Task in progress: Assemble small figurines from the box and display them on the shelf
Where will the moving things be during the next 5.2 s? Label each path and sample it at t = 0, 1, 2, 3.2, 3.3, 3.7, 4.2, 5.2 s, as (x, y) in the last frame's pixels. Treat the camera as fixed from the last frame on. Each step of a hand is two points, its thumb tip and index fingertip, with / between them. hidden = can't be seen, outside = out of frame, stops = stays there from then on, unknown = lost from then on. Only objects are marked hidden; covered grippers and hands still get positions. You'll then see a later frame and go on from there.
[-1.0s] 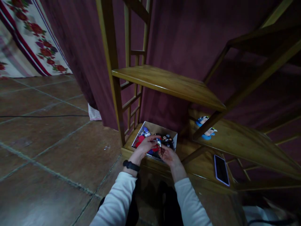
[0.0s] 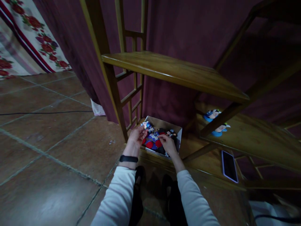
small blue-robed figurine: (146, 126) (143, 124) (170, 137) (174, 135) (174, 135) (174, 135) (173, 137) (169, 135)
round blue figurine base: hidden (150, 144) (170, 143) (171, 138) (171, 138) hidden hidden hidden
left hand: (145, 127)/(144, 126) (144, 124)/(142, 124) (172, 140)/(169, 136) (174, 142)/(172, 138) (174, 142)/(172, 138) (173, 140)/(170, 137) (171, 141)/(169, 138) (168, 137)/(166, 135)
right hand: (161, 139)/(157, 138) (157, 141)/(153, 139) (173, 142)/(172, 140) (175, 138)/(175, 133) (175, 138)/(174, 133) (174, 138)/(174, 133) (172, 139)/(172, 135) (174, 137)/(172, 134)

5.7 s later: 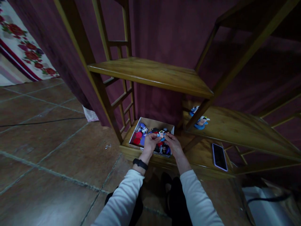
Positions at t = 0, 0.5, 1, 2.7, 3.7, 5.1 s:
left hand: (164, 137)/(160, 138) (163, 137)/(160, 137) (162, 136)/(160, 137) (163, 140)/(165, 133) (163, 143)/(167, 136) unknown

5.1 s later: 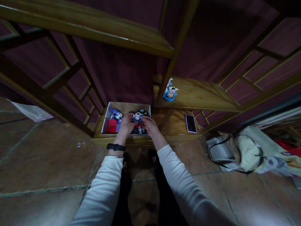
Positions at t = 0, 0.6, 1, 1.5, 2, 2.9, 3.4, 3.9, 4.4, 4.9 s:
small blue-robed figurine: (137, 117) (139, 121) (143, 126) (148, 144) (157, 154) (160, 153) (161, 155) (159, 153) stops
round blue figurine base: (138, 121) hidden hidden hidden (156, 159) (159, 160) (161, 161) (159, 159) (159, 159) (160, 157)
right hand: (141, 118)/(141, 116) (143, 123)/(144, 122) (148, 131)/(148, 128) (156, 151)/(155, 146) (161, 158)/(159, 153) (165, 157)/(165, 153) (165, 158)/(165, 153) (164, 158)/(164, 153) (163, 157)/(163, 153) (162, 153)/(163, 150)

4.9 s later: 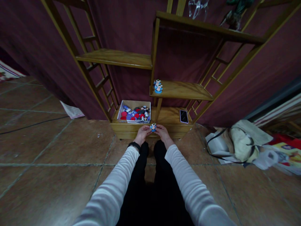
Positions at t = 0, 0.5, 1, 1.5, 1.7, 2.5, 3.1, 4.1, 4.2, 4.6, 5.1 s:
small blue-robed figurine: (153, 127) (152, 126) (152, 126) (151, 126) (153, 127) (153, 127) (155, 127) (153, 127) (155, 127) (156, 127) (159, 126)

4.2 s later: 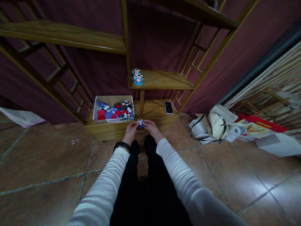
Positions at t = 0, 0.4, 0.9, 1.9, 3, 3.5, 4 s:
small blue-robed figurine: (140, 123) (141, 123) (145, 122) stops
round blue figurine base: (140, 127) (142, 126) (145, 126) stops
left hand: (140, 123)/(139, 123) (141, 123)/(140, 123) (144, 123)/(142, 123) stops

